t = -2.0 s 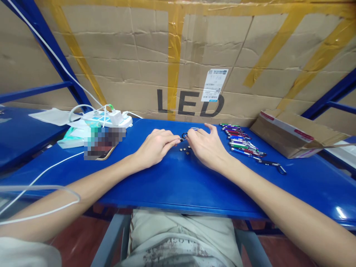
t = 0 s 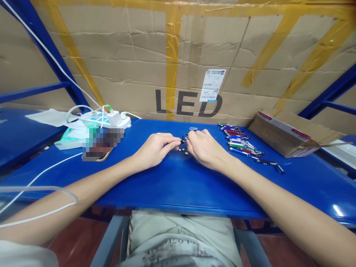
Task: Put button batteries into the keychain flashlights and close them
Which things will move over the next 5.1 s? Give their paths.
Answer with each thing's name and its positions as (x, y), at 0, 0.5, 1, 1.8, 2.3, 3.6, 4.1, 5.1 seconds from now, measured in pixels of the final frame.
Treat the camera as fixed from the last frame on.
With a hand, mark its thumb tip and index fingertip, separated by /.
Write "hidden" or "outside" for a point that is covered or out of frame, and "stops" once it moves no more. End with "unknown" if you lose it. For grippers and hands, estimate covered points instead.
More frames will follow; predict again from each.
black keychain flashlight: (178, 142) (178, 140) (177, 140) (175, 141) (172, 140) (172, 145) (169, 153) (162, 162)
black carabiner clip: (185, 137) (187, 137) (187, 140) (186, 138) (185, 139) (186, 146) (180, 154) (176, 160)
left hand: (180, 142)/(181, 149) (178, 140)/(181, 143) (176, 140)/(180, 140) (178, 146)/(179, 140) (178, 144)/(175, 140) (170, 146)/(172, 145) (164, 154)/(166, 154) (158, 162)/(160, 160)
right hand: (186, 140)/(188, 145) (187, 141)/(189, 145) (186, 144)/(189, 147) (184, 144)/(188, 149) (186, 142)/(184, 145) (188, 144)/(189, 146) (186, 153)/(186, 155) (194, 144)/(194, 144)

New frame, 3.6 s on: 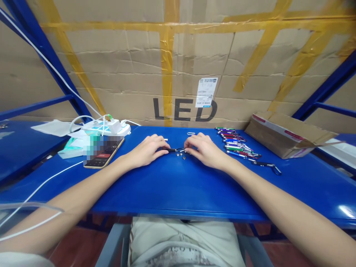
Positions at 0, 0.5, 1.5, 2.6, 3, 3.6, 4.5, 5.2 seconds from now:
black keychain flashlight: (170, 151) (167, 158) (161, 167) (157, 169) stops
black carabiner clip: (183, 151) (178, 158) (174, 165) (172, 168) stops
blue keychain flashlight body: hidden (162, 143) (162, 143) (163, 144) (169, 142) (173, 146) (172, 144) (172, 148)
silver button battery: (184, 158) (184, 158) (184, 158) (183, 158) (184, 152) (179, 145) hidden hidden
left hand: (168, 152)/(171, 150) (163, 159)/(164, 159) (157, 167)/(159, 166) (164, 145)/(165, 143) (169, 145)/(173, 143) (174, 150)/(178, 147) (173, 146)/(177, 143) (175, 151)/(176, 147)
right hand: (186, 148)/(187, 151) (184, 158)/(184, 160) (192, 148)/(192, 149) (184, 157)/(185, 159) (185, 152)/(186, 153) (181, 148)/(180, 147) (184, 150)/(181, 148) (183, 155)/(181, 156)

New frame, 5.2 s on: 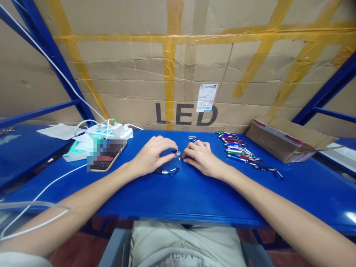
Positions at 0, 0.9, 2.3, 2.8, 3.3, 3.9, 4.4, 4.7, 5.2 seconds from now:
blue keychain flashlight body: (175, 152) (173, 150) (176, 153) (172, 145) (173, 146) (174, 149) (176, 151) (176, 152) (173, 147)
silver button battery: (180, 159) (180, 159) (180, 159) (180, 159) (181, 159) (183, 152) (180, 151) (179, 153) hidden
right hand: (184, 159)/(183, 159) (188, 153)/(188, 153) (179, 157)/(181, 154) (183, 154)/(179, 152) (182, 158)/(182, 160) (185, 152)/(183, 151) (180, 153)/(182, 152) (180, 155)/(183, 153) (201, 136)/(198, 136)

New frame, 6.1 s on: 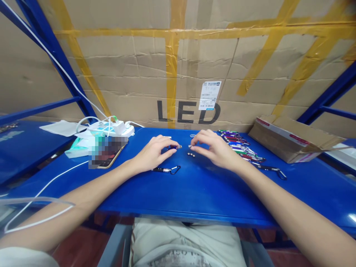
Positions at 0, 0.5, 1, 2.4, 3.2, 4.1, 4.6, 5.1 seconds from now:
silver flashlight end cap: (190, 147) (185, 149) (183, 150) (183, 151) (184, 149) (184, 150) (178, 149) (178, 151)
right hand: (192, 147)/(192, 149) (188, 150)/(187, 151) (188, 149)/(186, 150) (186, 150)/(185, 154) (187, 149)/(185, 152) (184, 149)/(186, 153) (196, 142)/(194, 143) (204, 137)/(198, 137)

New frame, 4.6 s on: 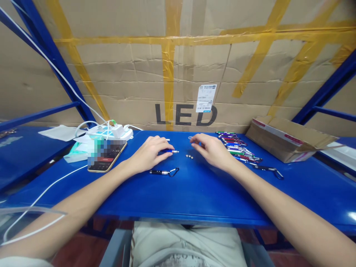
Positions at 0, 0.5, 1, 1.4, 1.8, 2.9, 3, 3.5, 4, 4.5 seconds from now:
blue keychain flashlight body: (170, 151) (169, 153) (169, 152) (169, 150) (169, 150) (171, 149) (172, 149) (175, 152) stops
blue carabiner clip: hidden (193, 140) (196, 142) (199, 144) (203, 144) (187, 145) (187, 146) (183, 148) stops
left hand: (172, 154)/(175, 151) (173, 155)/(174, 154) (173, 154)/(175, 152) (173, 152)/(175, 150) (173, 152)/(175, 150) (173, 151)/(177, 149) (173, 152)/(177, 149) (176, 153)/(180, 154) stops
right hand: (194, 144)/(192, 145) (202, 139)/(197, 139) (200, 143)/(197, 143) (202, 143)/(202, 146) (204, 141)/(205, 144) (188, 148)/(190, 152) (188, 149)/(189, 153) (185, 151)/(182, 153) (185, 152)/(182, 154) (186, 155)/(182, 154)

